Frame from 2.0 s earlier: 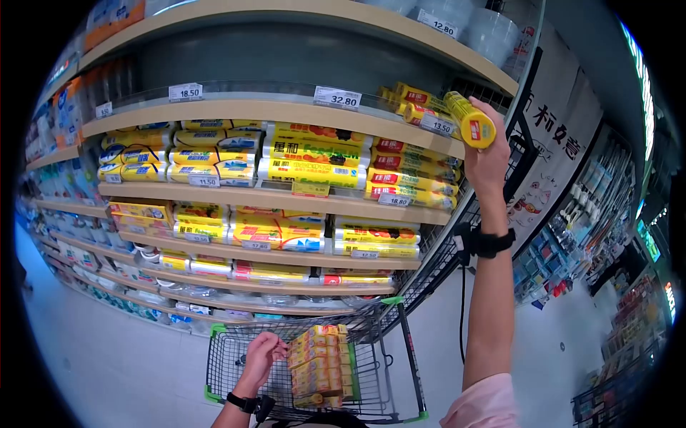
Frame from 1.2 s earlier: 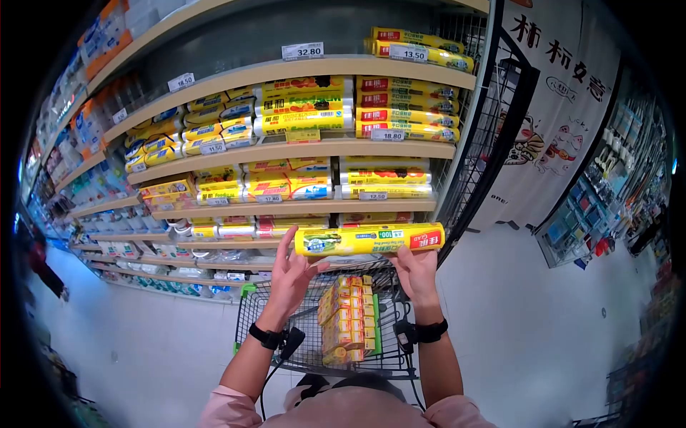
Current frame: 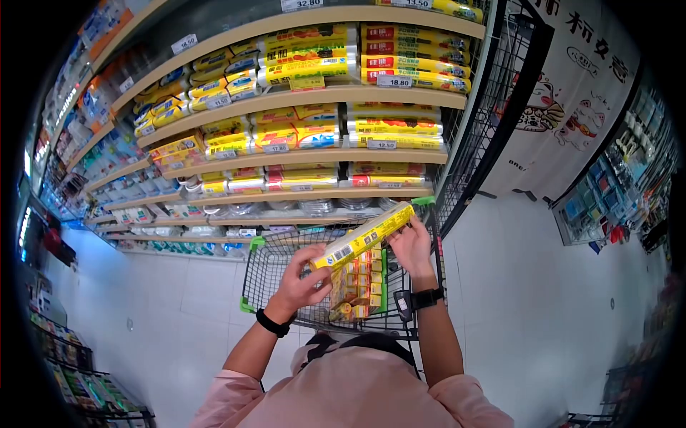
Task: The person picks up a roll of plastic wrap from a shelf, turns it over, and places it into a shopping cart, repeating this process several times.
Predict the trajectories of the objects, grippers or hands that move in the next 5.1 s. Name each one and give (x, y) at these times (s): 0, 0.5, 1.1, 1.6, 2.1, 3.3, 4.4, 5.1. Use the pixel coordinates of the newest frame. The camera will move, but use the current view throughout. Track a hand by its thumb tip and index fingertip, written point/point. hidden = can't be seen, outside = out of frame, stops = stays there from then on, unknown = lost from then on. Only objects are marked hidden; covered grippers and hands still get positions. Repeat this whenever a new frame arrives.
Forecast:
yellow plastic wrap roll: (362, 239) (349, 237) (316, 236) (267, 247) (260, 260) (329, 249) stops
left hand: (328, 278)/(329, 270) (303, 262)/(306, 267) (273, 263)/(267, 244) (218, 250)/(228, 254) (212, 257)/(222, 259) (231, 288)/(233, 287) (193, 266)/(193, 268) (204, 276)/(206, 275)
right hand: (413, 217)/(403, 211) (400, 221)/(392, 205) (359, 213)/(353, 203) (284, 225)/(286, 218) (275, 241)/(279, 234) (321, 245)/(329, 241) (330, 272)/(327, 275) (355, 268)/(351, 271)

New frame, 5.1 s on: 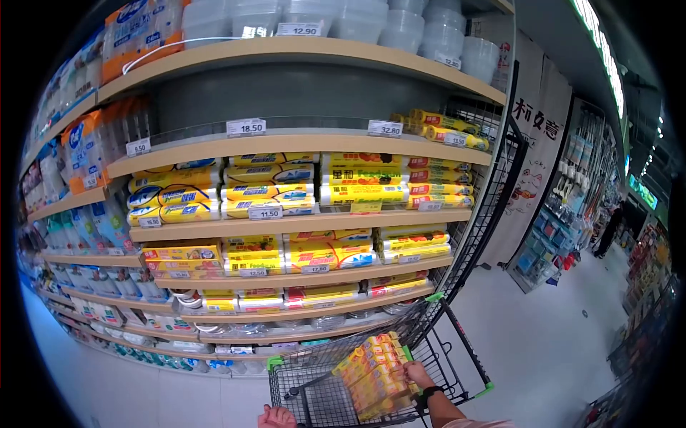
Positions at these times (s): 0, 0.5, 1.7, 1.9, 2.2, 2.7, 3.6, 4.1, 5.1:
yellow plastic wrap roll: (446, 121) (446, 121) (439, 120) (433, 119) (437, 115) (486, 135) (448, 361) (394, 391) (365, 402)
left hand: (261, 410)/(267, 408) (356, 396)/(361, 395) (359, 347)/(358, 342) (358, 331)/(357, 328) (358, 325)/(357, 321) (382, 332)/(379, 329) (436, 384)/(431, 377) (370, 419)/(364, 406) outside/(326, 413)
right hand: (403, 366)/(399, 369) (458, 344)/(454, 342) (453, 123)/(454, 113) (442, 124)/(437, 111) (448, 121)/(439, 111) (496, 144)/(501, 127) (479, 339)/(470, 341) (437, 369)/(429, 370) (409, 384)/(402, 381)

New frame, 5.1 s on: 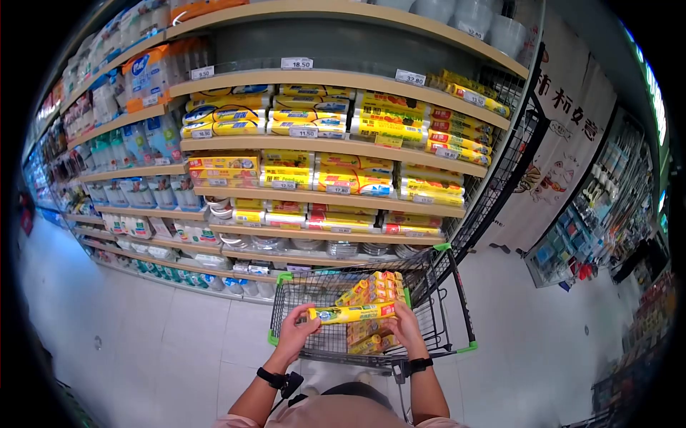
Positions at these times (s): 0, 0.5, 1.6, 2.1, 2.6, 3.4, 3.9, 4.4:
yellow plastic wrap roll: (353, 314) (344, 300) (323, 296) (307, 301) (318, 283) (298, 303) (303, 299) (312, 298)
left hand: (317, 321)/(314, 305) (328, 316)/(314, 288) (274, 295)/(288, 305) (289, 309)/(303, 318) (300, 313)/(316, 321) (248, 292)/(256, 285) (259, 300)/(255, 283) (271, 309)/(263, 288)
right hand: (396, 305)/(391, 302) (383, 290)/(374, 284) (357, 293)/(364, 271) (309, 313)/(313, 281) (305, 314)/(313, 292) (349, 296)/(348, 287) (361, 294)/(361, 279) (369, 291)/(370, 276)

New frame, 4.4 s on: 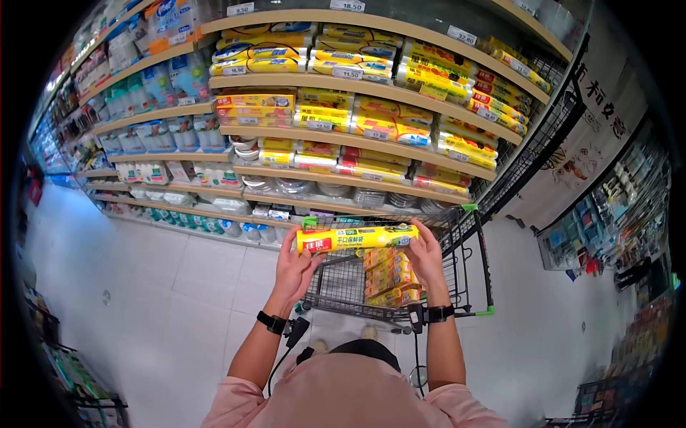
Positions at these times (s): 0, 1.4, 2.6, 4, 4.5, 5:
yellow plastic wrap roll: (357, 238) (381, 243) (377, 250) stops
left hand: (309, 248)/(301, 226) (315, 279)/(323, 283) (305, 266)/(304, 276) (401, 277)/(399, 287) (424, 256)/(429, 263) (402, 231)/(403, 235)
right hand: (411, 237)/(411, 221) (384, 249)/(389, 245) (388, 268)/(388, 272) (463, 267)/(459, 269) (489, 229)/(486, 224) (536, 102)/(533, 94)

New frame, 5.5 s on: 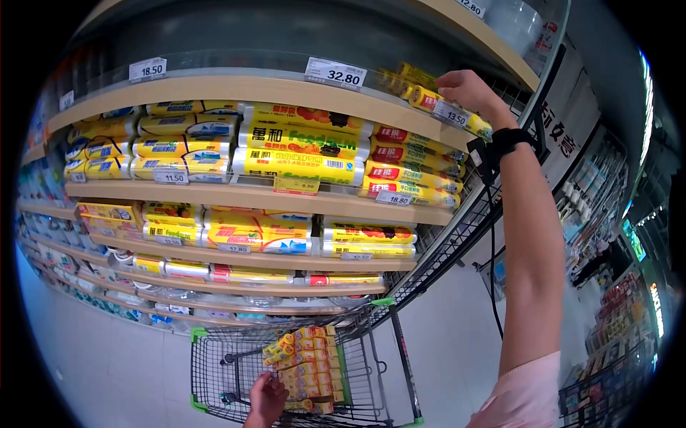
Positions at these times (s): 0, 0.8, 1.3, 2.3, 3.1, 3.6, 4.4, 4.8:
yellow plastic wrap roll: (448, 111) (455, 102) (499, 86) (433, 349) (384, 376) (394, 385) (375, 392) (384, 382)
left hand: (268, 373)/(268, 378) (262, 376)/(264, 380) (274, 384)/(275, 388) (405, 405)/(387, 372) (413, 423)/(409, 399) (424, 423)/(423, 406) (348, 427)/(334, 406) (346, 411)/(352, 403)
right hand: (438, 89)/(437, 82) (428, 70)/(432, 69) (512, 53)/(515, 48) (503, 343)/(494, 334) (416, 370)/(399, 372) (418, 376)/(413, 371) (428, 391)/(429, 367) (411, 397)/(406, 379)

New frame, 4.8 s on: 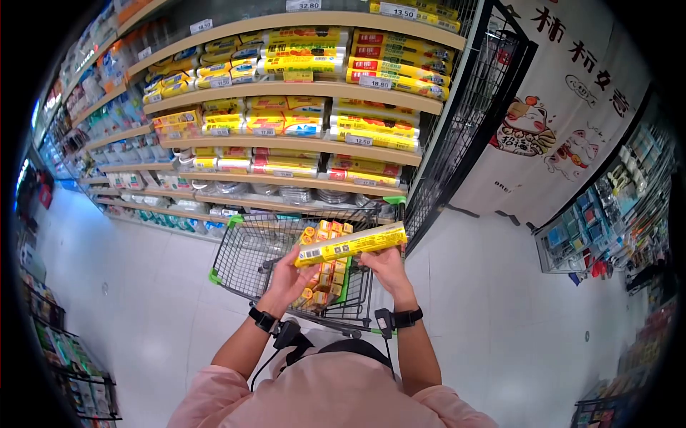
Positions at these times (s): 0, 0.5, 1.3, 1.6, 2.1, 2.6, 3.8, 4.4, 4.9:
yellow plastic wrap roll: (350, 245) (354, 230) (284, 233) (269, 228) (270, 238) (291, 255) (289, 256) (294, 261) (294, 261)
left hand: (295, 245)/(308, 246) (323, 261)/(332, 268) (244, 220)/(245, 217) (230, 217)/(234, 217) (230, 244)/(234, 242) (218, 255)/(219, 254) (212, 251)/(214, 250) (226, 242)/(226, 240) (249, 231)/(244, 242)
right hand: (363, 258)/(365, 239) (345, 254)/(357, 222) (320, 244)/(323, 229) (304, 229)/(308, 220) (284, 233)/(295, 231) (295, 256)/(304, 249) (300, 260)/(301, 252) (308, 270)/(306, 276) (337, 279)/(337, 280)

